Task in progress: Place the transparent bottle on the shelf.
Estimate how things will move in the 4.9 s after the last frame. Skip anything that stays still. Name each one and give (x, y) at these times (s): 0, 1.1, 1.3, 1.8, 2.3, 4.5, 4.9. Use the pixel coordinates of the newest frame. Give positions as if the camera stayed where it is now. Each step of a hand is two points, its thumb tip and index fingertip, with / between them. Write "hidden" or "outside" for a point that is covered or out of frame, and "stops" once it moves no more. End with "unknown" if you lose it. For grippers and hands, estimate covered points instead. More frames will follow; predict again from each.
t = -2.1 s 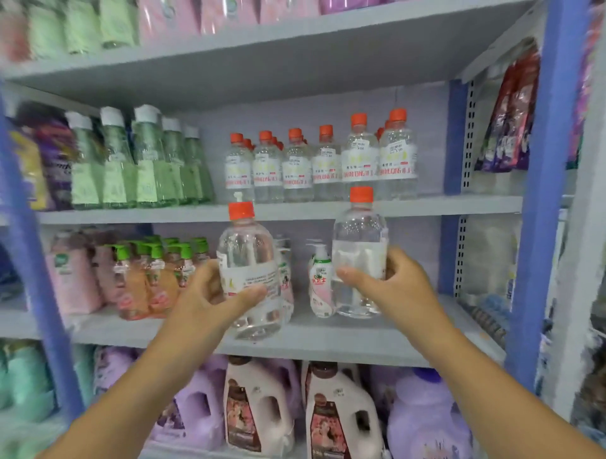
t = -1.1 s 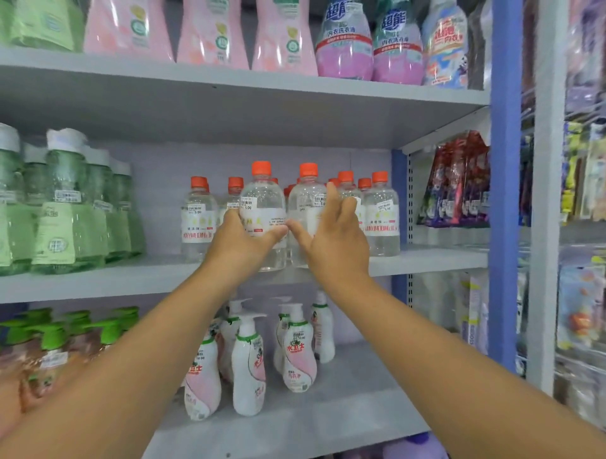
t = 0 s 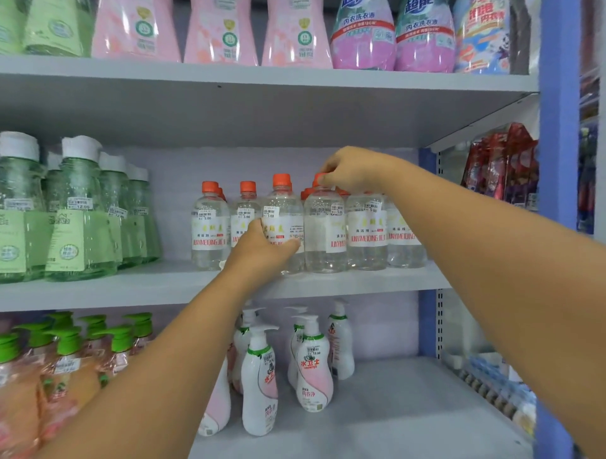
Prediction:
clear bottle with orange cap: hidden hidden hidden hidden (190, 362) (177, 397) (176, 397)
white pump bottle: (214, 397) (214, 397) (214, 397) (214, 397) (212, 381) (245, 359) (245, 359)
white pump bottle: (313, 367) (313, 367) (313, 367) (313, 367) (312, 363) (325, 373) (325, 373)
left hand: (298, 240)/(278, 228) (301, 232)/(274, 224) (304, 236)/(275, 223) (286, 295)/(272, 263) (221, 387)/(194, 349) (196, 411)/(167, 365) (196, 409)/(168, 363)
right hand: (318, 178)/(324, 185) (402, 230)/(415, 217) (399, 234)/(409, 223) (462, 225)/(471, 215) (297, 373)/(310, 355) unknown

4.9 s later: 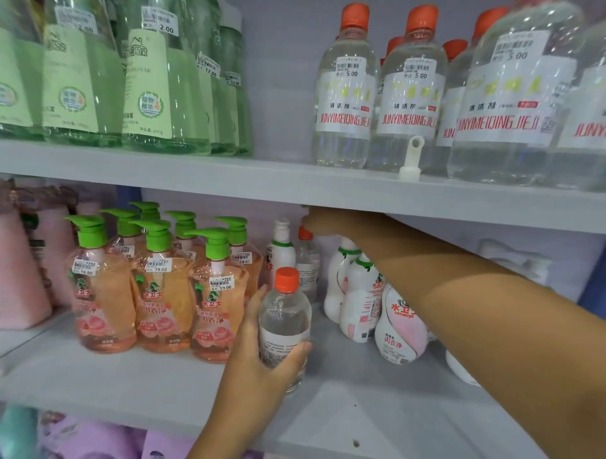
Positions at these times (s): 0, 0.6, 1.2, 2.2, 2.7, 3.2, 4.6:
clear bottle with orange cap: (285, 328) (276, 327) (280, 326) outside (324, 83) (339, 94) (340, 105)
clear bottle with orange cap: (306, 265) (311, 285) (346, 353) hidden (438, 25) (424, 77) (421, 96)
left hand: (308, 347)/(274, 286) (302, 346)/(258, 282) (301, 354)/(273, 305) unknown
right hand: (308, 235)/(313, 230) (320, 250)/(329, 256) (333, 383)/(358, 311) unknown

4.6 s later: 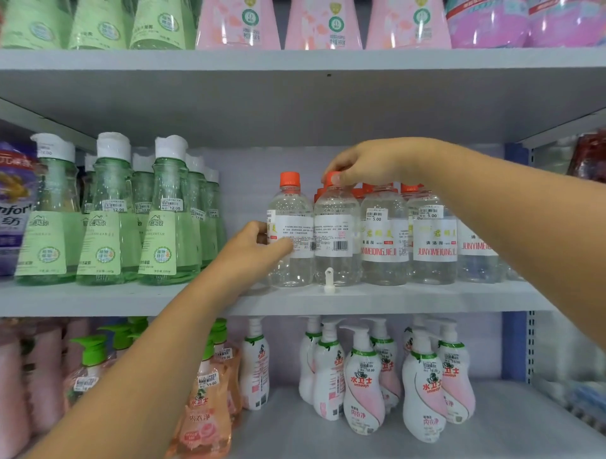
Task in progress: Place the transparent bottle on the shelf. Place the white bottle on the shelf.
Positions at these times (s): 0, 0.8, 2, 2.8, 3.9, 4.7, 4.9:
clear bottle with orange cap: (290, 232) (291, 230) (288, 223) (282, 217) hidden hidden hidden
clear bottle with orange cap: (337, 230) (339, 231) (334, 223) (331, 216) hidden hidden hidden
white pump bottle: (364, 383) (364, 383) (364, 383) (364, 380) (504, 418) (553, 372) (556, 371)
white pump bottle: (424, 388) (424, 388) (424, 388) (422, 385) (591, 397) (589, 396) (578, 395)
left hand: (294, 239)/(280, 230) (305, 246)/(274, 220) (301, 233)/(273, 213) (359, 397)/(346, 365) (488, 448)/(475, 429) (545, 386)/(540, 377) (554, 388)/(543, 378)
right hand: (331, 178)/(324, 181) (324, 179)/(333, 186) (342, 190)/(344, 172) (419, 395)/(439, 370) (580, 426)/(591, 406) (576, 422)/(596, 393) (567, 420)/(588, 391)

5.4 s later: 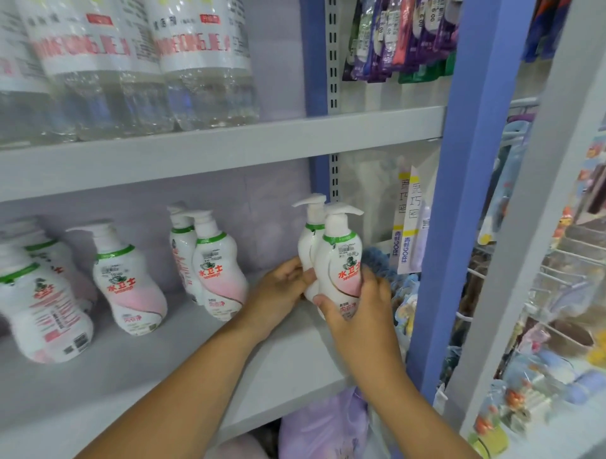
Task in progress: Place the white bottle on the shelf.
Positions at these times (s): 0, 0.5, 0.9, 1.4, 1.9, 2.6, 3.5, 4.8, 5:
white pump bottle: (43, 308) (43, 308) (43, 308) (43, 308) (43, 308) (43, 308) (43, 308) (165, 291) (192, 287)
white pump bottle: (219, 270) (219, 270) (225, 277) (285, 296) (289, 282) (287, 283) (286, 284) (283, 278) (283, 278)
white pump bottle: (186, 256) (186, 256) (184, 257) (260, 260) (263, 261) (257, 246) stops
white pump bottle: (128, 282) (128, 282) (128, 282) (128, 282) (128, 282) (128, 282) (128, 282) (221, 311) (230, 305)
left hand: (318, 270)/(324, 260) (142, 263)/(149, 236) (196, 231)/(187, 234) (266, 264)/(258, 256) (270, 270)/(269, 253) (298, 326)/(271, 300) (284, 321)/(261, 302) (177, 301)/(173, 264) (179, 310)/(188, 274)
right hand: (315, 296)/(357, 261) (204, 283)/(247, 249) (198, 293)/(229, 273) (255, 330)/(307, 285) (266, 317)/(310, 288) (336, 292)/(370, 266) (338, 308)/(358, 279) (180, 340)/(234, 294) (198, 340)/(243, 298)

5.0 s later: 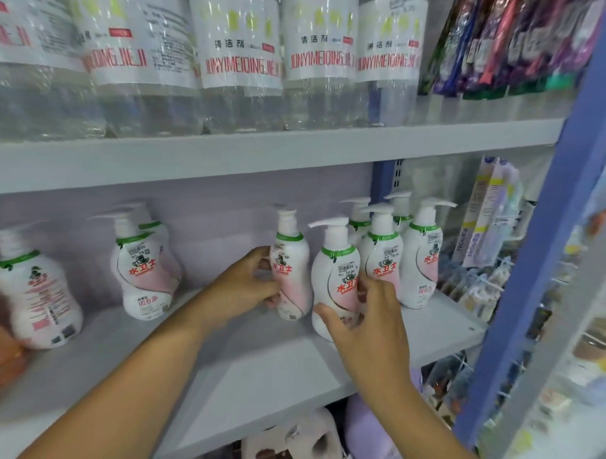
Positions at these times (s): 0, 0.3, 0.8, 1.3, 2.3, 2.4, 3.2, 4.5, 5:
white pump bottle: (291, 268) (306, 264) (312, 257) (313, 250) stops
white pump bottle: (420, 256) (420, 256) (420, 256) (423, 256) hidden hidden (381, 263) stops
white pump bottle: (36, 292) (36, 292) (36, 292) (36, 292) (36, 292) (36, 292) (120, 288) (237, 278) (245, 280)
white pump bottle: (140, 270) (140, 270) (140, 270) (140, 270) (140, 270) (140, 270) (231, 292) (283, 298) (283, 298)
white pump bottle: (161, 248) (161, 248) (161, 248) (161, 248) (161, 248) (161, 248) (161, 248) (152, 254) (172, 276)
left hand: (283, 287)/(288, 256) (307, 281)/(298, 262) (312, 277)/(314, 266) (349, 309)/(326, 285) (84, 278)/(7, 269) (81, 277)/outside (146, 283)/(114, 285) (162, 263)/(143, 247) (180, 288)/(169, 273)
right hand: (316, 310)/(352, 276) (317, 306)/(355, 279) (315, 304)/(357, 285) (415, 278)/(439, 255) (261, 287)/(262, 276) (169, 292)/(182, 268) (202, 314)/(241, 288) (261, 294)/(295, 258) (224, 223)/(258, 230)

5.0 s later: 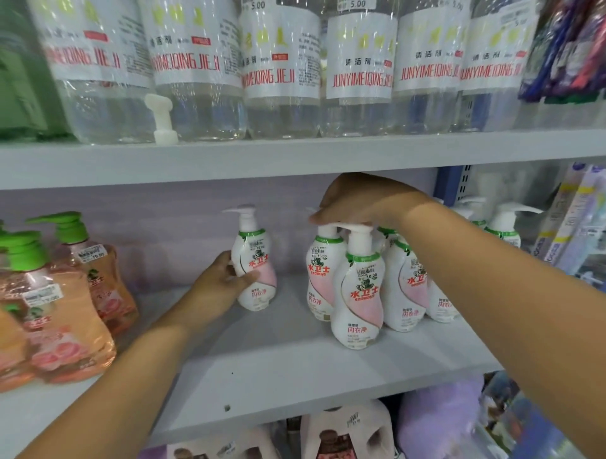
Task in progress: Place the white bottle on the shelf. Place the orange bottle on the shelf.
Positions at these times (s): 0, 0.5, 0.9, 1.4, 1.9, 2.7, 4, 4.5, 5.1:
white pump bottle: (325, 270) (337, 260) (338, 250) (338, 250) (338, 250) (338, 250) hidden hidden hidden
white pump bottle: (253, 262) (294, 293) (302, 295) (302, 292) (302, 291) (302, 290) (317, 293) stops
orange soap bottle with green pump: (54, 317) (54, 317) (54, 317) (54, 317) (54, 317) (54, 317) (54, 317) (71, 313) outside
left hand: (262, 273)/(249, 260) (291, 309)/(291, 281) (303, 323)/(297, 296) (302, 321)/(301, 295) (301, 319)/(300, 292) (302, 320)/(299, 292) outside outside outside
right hand: (310, 217)/(337, 225) (339, 214)/(344, 217) (335, 199)/(333, 201) (343, 235)/(344, 225) (334, 204)/(339, 210) (356, 210)/(356, 213) (156, 331)/(145, 306) (31, 357)/(52, 318) outside

